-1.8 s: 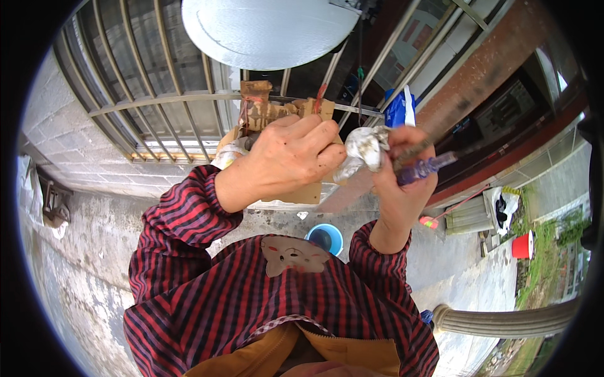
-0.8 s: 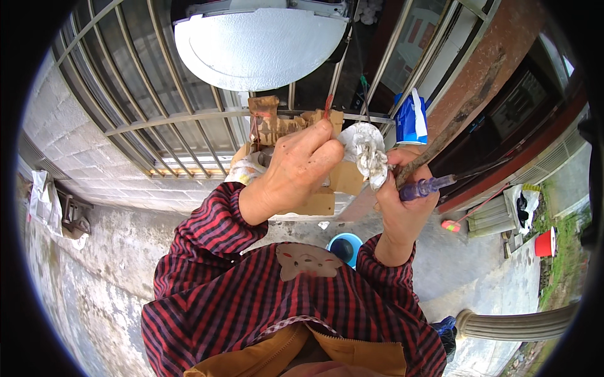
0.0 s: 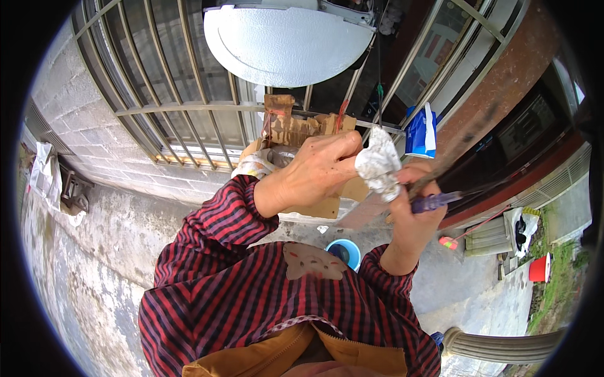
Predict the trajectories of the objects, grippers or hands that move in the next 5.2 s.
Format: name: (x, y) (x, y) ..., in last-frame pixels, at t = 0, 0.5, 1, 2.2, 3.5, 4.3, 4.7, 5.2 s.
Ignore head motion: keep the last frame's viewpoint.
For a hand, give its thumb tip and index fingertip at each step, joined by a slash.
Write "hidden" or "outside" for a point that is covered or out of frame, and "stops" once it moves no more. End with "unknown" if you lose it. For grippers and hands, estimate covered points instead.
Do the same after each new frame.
crumpled white tissue: (378, 164) (401, 160) (394, 162) (373, 155) outside hidden hidden hidden
purple-handled screwdriver: (451, 197) (468, 205) (463, 205) (448, 185) (408, 126) (398, 44) stops
curved wooden stick: (467, 141) (483, 165) (475, 167) (446, 150) (370, 69) (372, 26) (374, 25) (377, 28)
left hand: (350, 173)/(371, 163) (357, 175)/(381, 163) (360, 171)/(360, 167) (346, 175)/(339, 169) (239, 27)/(247, 5) outside outside outside
right hand: (396, 186)/(399, 177) (406, 187)/(418, 177) (401, 188)/(413, 178) (381, 179)/(387, 167) (369, 128)/(364, 107) (379, 41)/(360, 33) stops

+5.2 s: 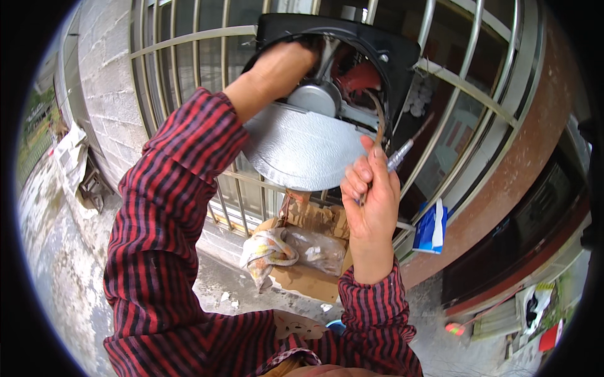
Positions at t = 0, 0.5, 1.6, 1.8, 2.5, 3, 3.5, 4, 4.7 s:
purple-handled screwdriver: (403, 151) (394, 137) (384, 123) (384, 123) (392, 133) (394, 140) (400, 146) stops
curved wooden stick: (380, 132) (368, 123) (356, 113) (355, 113) (364, 119) (367, 118) (371, 123) stops
left hand: (303, 64)/(309, 61) (315, 61)/(317, 54) (309, 61)/(310, 52) (307, 64)/(309, 56) (281, 65)/(283, 62) (275, 75)/(284, 75) (291, 74)/(297, 71) (298, 70)/(299, 71) (302, 75)/(304, 73)
right hand: (380, 149)/(363, 137) (368, 137)/(347, 128) (359, 125)/(337, 124) (357, 125)/(337, 121) (368, 130)/(348, 126) (374, 132)/(355, 130) (381, 138)/(364, 135) (383, 140)/(365, 136) (375, 140)/(360, 138)

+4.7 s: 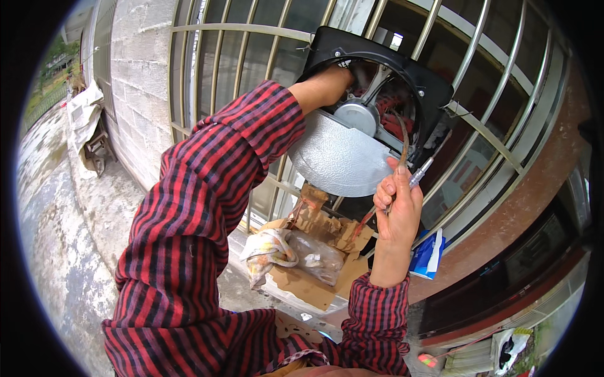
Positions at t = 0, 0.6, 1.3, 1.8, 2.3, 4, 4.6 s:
purple-handled screwdriver: (422, 171) (397, 158) (398, 163) (399, 158) (398, 159) (400, 156) (390, 137)
curved wooden stick: (405, 149) (399, 150) (398, 150) (394, 144) (394, 143) (407, 137) (401, 117)
red exhaust fan blades: (385, 106) (390, 106) (389, 110) (386, 108) (384, 106) (380, 102) (372, 93)
left hand: (342, 91)/(344, 89) (360, 83)/(369, 80) (351, 85)/(362, 79) (346, 81)/(357, 74) (345, 86)/(341, 87) (317, 97)/(321, 91) (313, 108)/(327, 100)
right hand: (402, 165)/(389, 159) (400, 173)/(406, 179) (402, 179)/(410, 182) (404, 176)/(412, 180) (403, 177)/(412, 182) (412, 172)/(420, 166) (423, 150)/(416, 128)

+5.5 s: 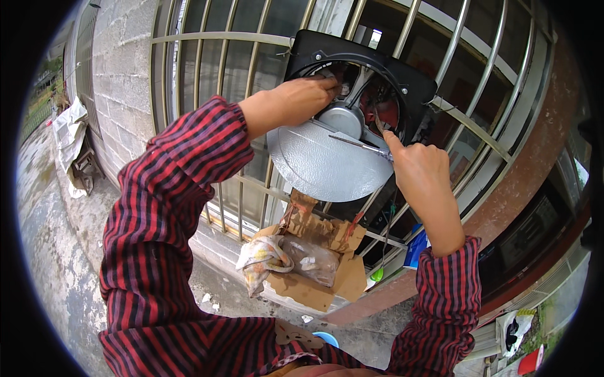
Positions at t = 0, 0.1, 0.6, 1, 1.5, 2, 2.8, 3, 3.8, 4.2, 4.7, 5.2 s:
crumpled white tissue: (326, 76) (327, 75) hidden hidden hidden hidden hidden hidden hidden (326, 89) (334, 80) hidden
purple-handled screwdriver: (370, 148) (370, 150) (372, 152) (371, 152) (373, 152) (390, 132) (388, 127) (388, 129) (373, 131) (373, 133) stops
curved wooden stick: (380, 125) (379, 127) (379, 127) (380, 128) (379, 131) (388, 123) (393, 117) (391, 117) (387, 118) stops
red exhaust fan blades: (365, 98) (365, 100) (369, 103) (368, 102) (369, 103) (367, 99) (378, 103) (379, 100) (364, 100) (363, 99) stops
left hand: (313, 100)/(339, 89) (309, 102)/(336, 93) (313, 95)/(338, 88) (328, 90)/(342, 81) (332, 89)/(344, 71) (333, 91)/(343, 74) (338, 92)/(352, 74) (337, 93)/(345, 78) (315, 100)/(322, 88) (306, 94)/(317, 84) (316, 86)/(331, 74) (309, 87)/(315, 77)
right hand: (405, 156)/(390, 131) (405, 159)/(390, 134) (409, 158)/(392, 133) (407, 158)/(393, 135) (406, 160)/(394, 139) (401, 155)/(400, 136) (406, 149)/(400, 119) (407, 151)/(399, 120) (404, 155)/(398, 124) stops

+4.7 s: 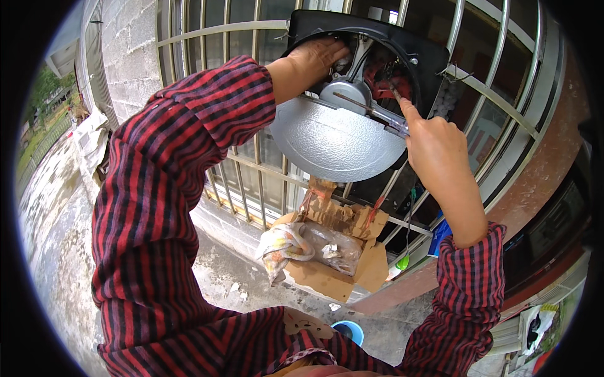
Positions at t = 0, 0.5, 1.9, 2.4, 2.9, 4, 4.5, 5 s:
purple-handled screwdriver: (379, 114) (380, 112) (349, 102) (351, 103) (351, 105) (388, 123) stops
left hand: (322, 66)/(336, 52) (315, 68)/(321, 58) unknown
right hand: (414, 137)/(406, 101) (416, 137)/(407, 100) (387, 133)/(388, 131) (390, 136)/(391, 132) (397, 138)/(399, 122) (418, 146)/(411, 106) stops

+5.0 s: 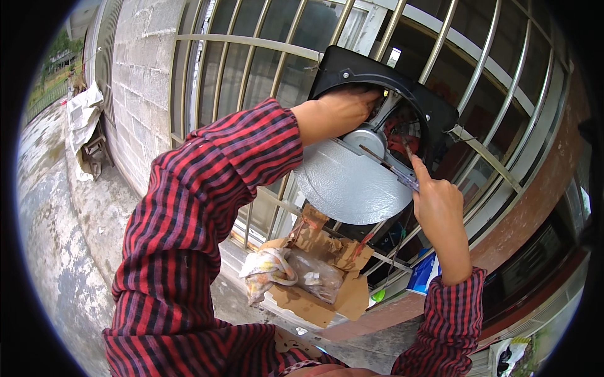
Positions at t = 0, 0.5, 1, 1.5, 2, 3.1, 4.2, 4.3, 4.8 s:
crumpled white tissue: hidden hidden hidden hidden hidden (346, 117) (363, 106) hidden hidden
purple-handled screwdriver: (395, 171) (395, 171) (395, 170) (397, 170) (395, 168) (394, 169) (394, 163) (392, 152) (400, 167)
curved wooden stick: (409, 151) (409, 151) (409, 150) (410, 151) (409, 150) (408, 150) (400, 142) (396, 137) (413, 147)
left hand: (356, 114)/(369, 104) (352, 117)/(363, 112) (346, 115)/(367, 113) (353, 114)/(361, 108) (344, 115)/(350, 108) (303, 124)/(331, 114) (336, 115)/(359, 107) (340, 116)/(365, 108) (332, 117)/(356, 111)
right hand: (418, 192)/(416, 156) (418, 193)/(418, 156) (419, 192)/(417, 157) (420, 191)/(417, 156) (419, 189)/(417, 155) (419, 188)/(416, 155) (412, 182)/(410, 151) (409, 173)/(408, 144) (422, 195)/(425, 158)

